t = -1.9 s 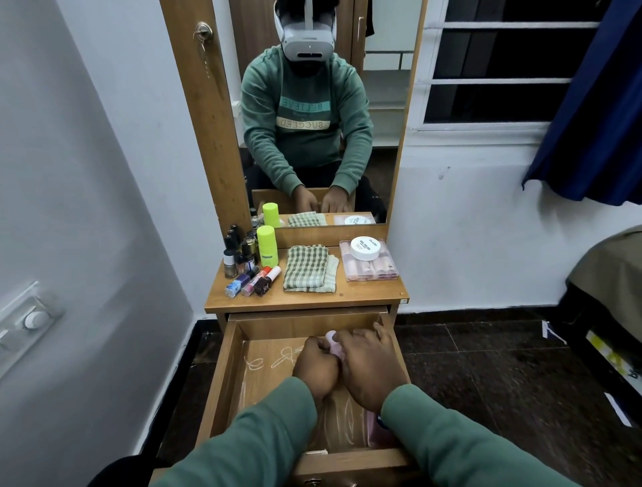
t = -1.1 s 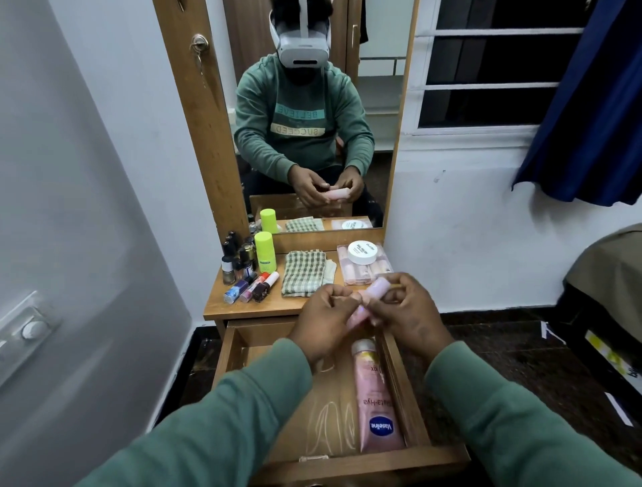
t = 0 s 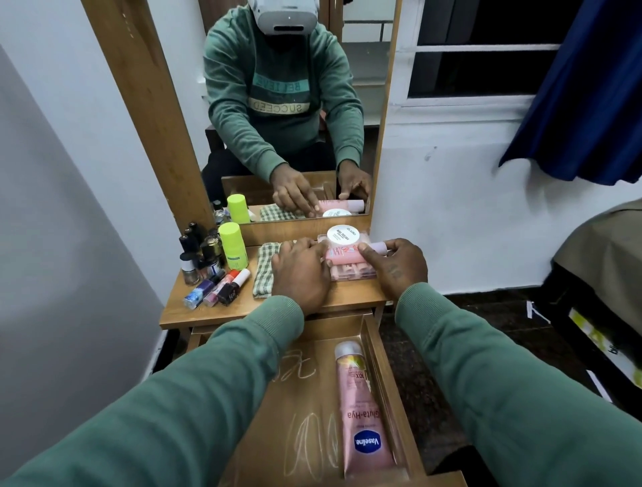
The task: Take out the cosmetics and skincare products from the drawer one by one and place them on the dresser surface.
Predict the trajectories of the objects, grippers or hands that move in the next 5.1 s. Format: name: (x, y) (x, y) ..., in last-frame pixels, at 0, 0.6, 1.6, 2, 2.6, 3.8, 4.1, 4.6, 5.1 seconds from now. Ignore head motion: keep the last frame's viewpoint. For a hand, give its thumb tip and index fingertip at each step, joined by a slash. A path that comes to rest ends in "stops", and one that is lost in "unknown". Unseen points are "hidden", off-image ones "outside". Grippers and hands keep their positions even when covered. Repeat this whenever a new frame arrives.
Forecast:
pink Vaseline lotion tube: (359, 410) (359, 410) (340, 406) (327, 349) (345, 235) (337, 226) stops
left hand: (328, 256)/(324, 236) (330, 257)/(328, 227) (327, 410)/(323, 392) (293, 345)/(296, 337) (305, 242)/(286, 223) (293, 225)/(292, 222) (271, 240)/(280, 228) (252, 266)/(258, 255) (267, 306)/(272, 279)
right hand: (359, 242)/(378, 249) (370, 235)/(396, 236) (349, 350)/(354, 345) (366, 320)/(373, 305) (387, 215)/(399, 221) (376, 201)/(390, 217) (380, 202)/(396, 212) (383, 222)/(402, 219) (314, 288)/(319, 279)

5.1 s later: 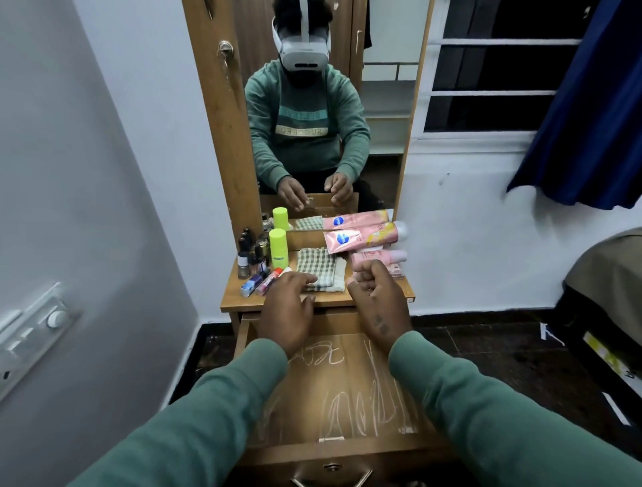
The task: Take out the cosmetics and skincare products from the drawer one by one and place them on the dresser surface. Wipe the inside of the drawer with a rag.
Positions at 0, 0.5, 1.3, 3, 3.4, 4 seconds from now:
green and white checkered rag: (320, 268) (320, 268) (321, 292) (295, 335) (322, 343) (363, 353)
left hand: (310, 295)/(314, 274) (314, 284)/(312, 269) (310, 305)/(314, 304) (259, 316)/(311, 304) (307, 301)/(310, 295) (227, 374)/(227, 360)
right hand: (350, 280)/(354, 273) (342, 291)/(340, 290) (328, 306)/(334, 315) (335, 310)/(328, 318) (340, 310)/(306, 322) (366, 313)/(362, 323)

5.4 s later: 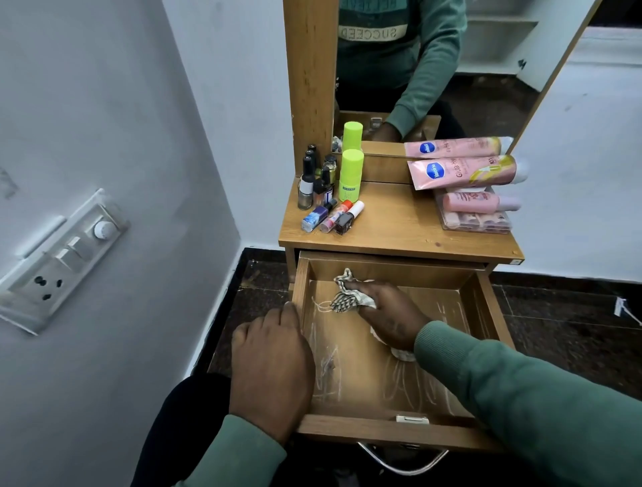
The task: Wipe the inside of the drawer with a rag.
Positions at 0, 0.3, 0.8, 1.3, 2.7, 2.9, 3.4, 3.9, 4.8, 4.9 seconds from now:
green and white checkered rag: (353, 297) (325, 298) (322, 331) (326, 320) (351, 314) (331, 302) (324, 321) (323, 330) (322, 367) (323, 377)
left hand: (293, 334)/(297, 311) (293, 331)/(296, 308) (296, 330)/(299, 307) (295, 331)/(295, 307) (286, 335)/(295, 308) (290, 331)/(296, 309) (290, 332)/(299, 316) (293, 332)/(301, 317) (286, 322)/(296, 316) (287, 321)/(295, 312)
right hand: (359, 305)/(345, 278) (328, 307)/(311, 283) (330, 333)/(316, 330) (339, 319)/(317, 318) (362, 312)/(345, 303) (343, 304)/(323, 288) (336, 322)/(313, 311) (336, 329)/(312, 317) (338, 366)/(306, 355) (341, 377)/(306, 369)

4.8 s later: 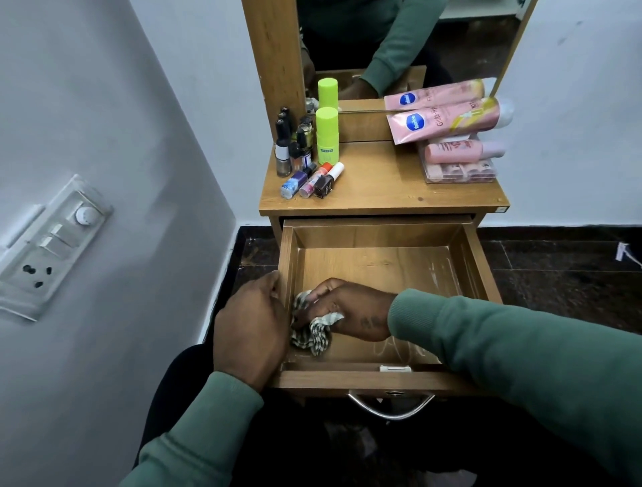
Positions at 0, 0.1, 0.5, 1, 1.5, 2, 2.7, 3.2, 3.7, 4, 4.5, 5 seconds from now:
green and white checkered rag: (314, 329) (315, 339) (320, 346) (372, 346) (340, 348) (317, 350) (423, 349) (386, 304) (351, 339) (318, 277) (313, 306) (296, 338)
left hand: (271, 289)/(282, 283) (271, 288)/(280, 280) (273, 287)/(279, 273) (270, 292)/(281, 279) (270, 291)/(278, 273) (270, 290)/(278, 276) (270, 288)/(279, 270) (257, 295)/(280, 278) (260, 292)/(286, 290) stops
right hand: (330, 327)/(297, 320) (333, 337)/(298, 333) (334, 351)/(306, 346) (377, 363)/(374, 357) (352, 342)/(319, 353) (325, 343)/(296, 352) (415, 347)/(405, 350) (380, 291)/(375, 295) (350, 328)/(333, 337) (323, 259)/(311, 248) (306, 296)/(296, 270) (304, 344)/(288, 318)

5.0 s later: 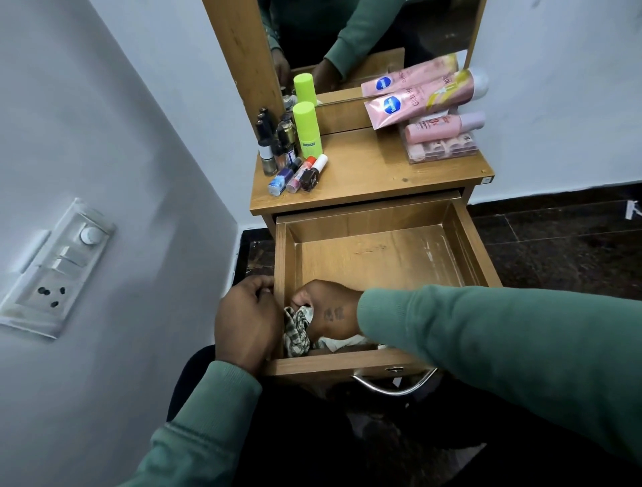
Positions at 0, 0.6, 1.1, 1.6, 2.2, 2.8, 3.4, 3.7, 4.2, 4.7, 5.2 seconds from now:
green and white checkered rag: (301, 329) (300, 263) (309, 300) (301, 335) (354, 332) (310, 327) (368, 265) (421, 251) (431, 279) (454, 284) (442, 211)
right hand: (308, 334)/(292, 311) (311, 256)/(300, 255) (318, 294)/(301, 288) (312, 339)/(295, 335) (376, 325)/(355, 332) (315, 310)/(294, 323) (363, 254)/(354, 253) (415, 243)/(410, 235) (431, 272)/(414, 261) (450, 273)/(438, 268) (432, 256)/(438, 234)

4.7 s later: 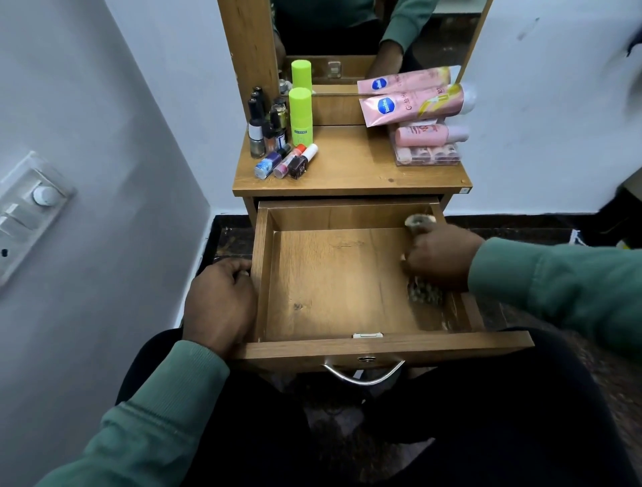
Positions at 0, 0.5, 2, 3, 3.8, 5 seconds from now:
green and white checkered rag: (424, 285) (420, 215) (417, 262) (476, 291) (391, 299) (433, 317)
right hand: (422, 274)/(411, 269) (407, 256)/(414, 237) (427, 258)/(412, 247) (434, 281)/(439, 284) (401, 314)/(382, 280) (412, 304)/(418, 308)

